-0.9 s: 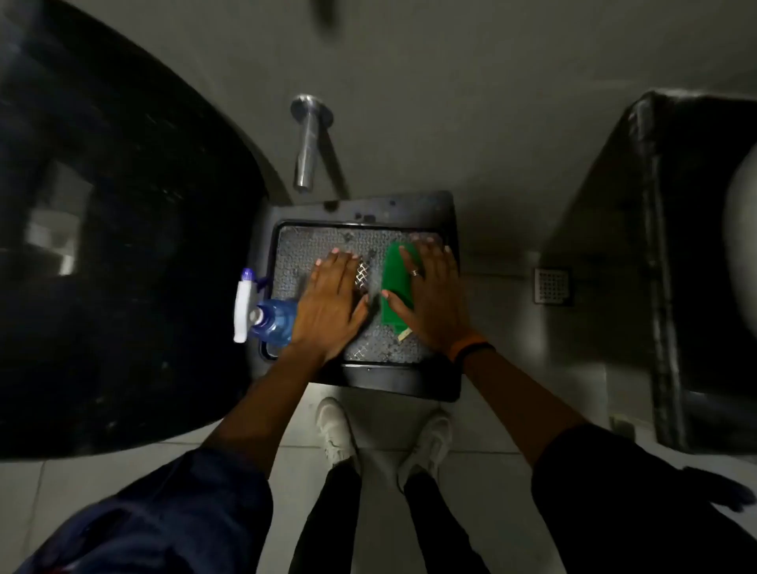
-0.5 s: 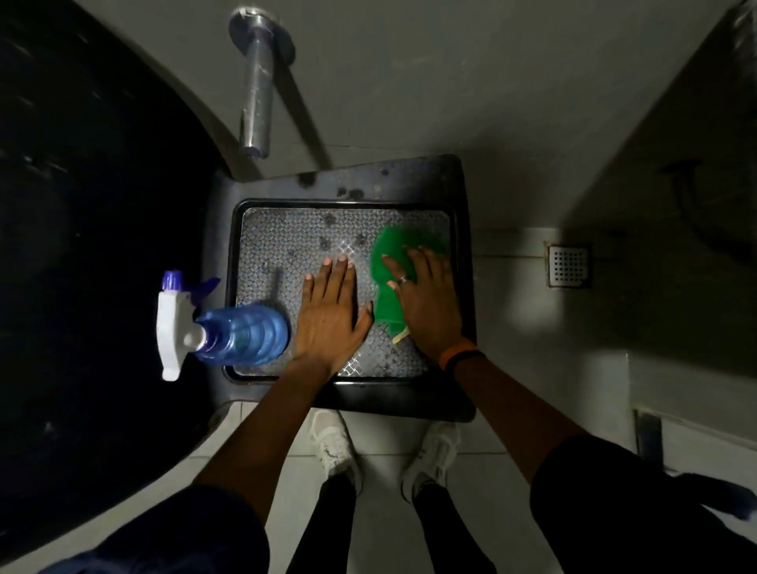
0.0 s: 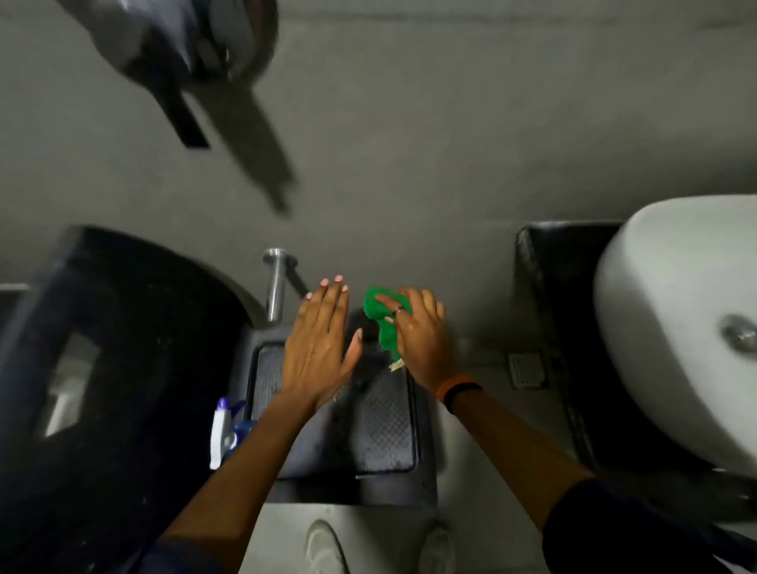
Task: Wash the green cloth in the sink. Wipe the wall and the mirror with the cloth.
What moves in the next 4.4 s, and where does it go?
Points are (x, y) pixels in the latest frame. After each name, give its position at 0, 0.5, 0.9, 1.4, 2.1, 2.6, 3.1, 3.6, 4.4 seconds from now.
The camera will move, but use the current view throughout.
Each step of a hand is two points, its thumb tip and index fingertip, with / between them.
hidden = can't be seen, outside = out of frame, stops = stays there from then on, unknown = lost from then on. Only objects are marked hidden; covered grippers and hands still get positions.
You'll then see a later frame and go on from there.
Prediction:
green cloth: (389, 316) hidden hidden hidden hidden hidden hidden hidden outside

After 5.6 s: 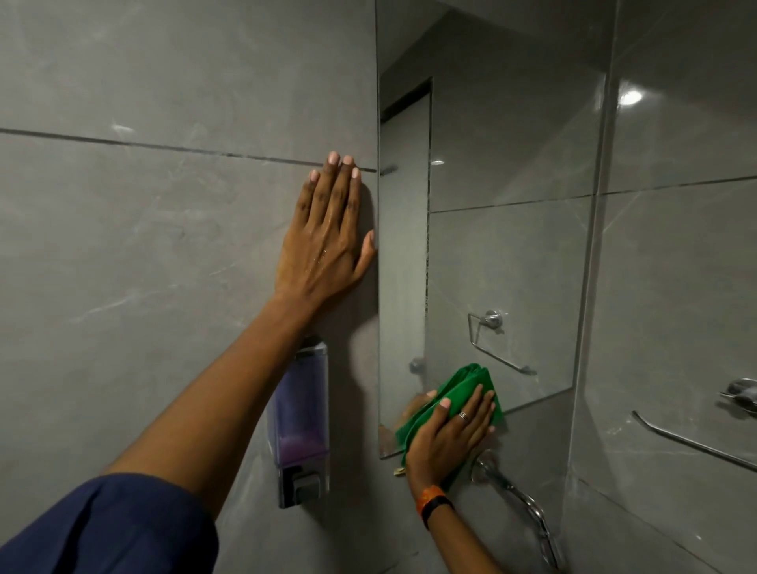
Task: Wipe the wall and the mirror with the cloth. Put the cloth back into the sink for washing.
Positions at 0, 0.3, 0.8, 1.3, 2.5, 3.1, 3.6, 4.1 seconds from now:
green cloth: (453, 414) (429, 407) (415, 327) (426, 144) (241, 46) (63, 560) outside outside
left hand: (372, 226)/(348, 163) (371, 227)/(349, 165) (361, 219)/(347, 163) (337, 184)/(319, 133) (105, 138)/(67, 58) outside outside outside
right hand: (449, 402)/(479, 392) (427, 394)/(457, 380) (416, 292)/(448, 282) (418, 98)/(455, 93) (214, 25)/outside (93, 529)/(82, 475) outside outside

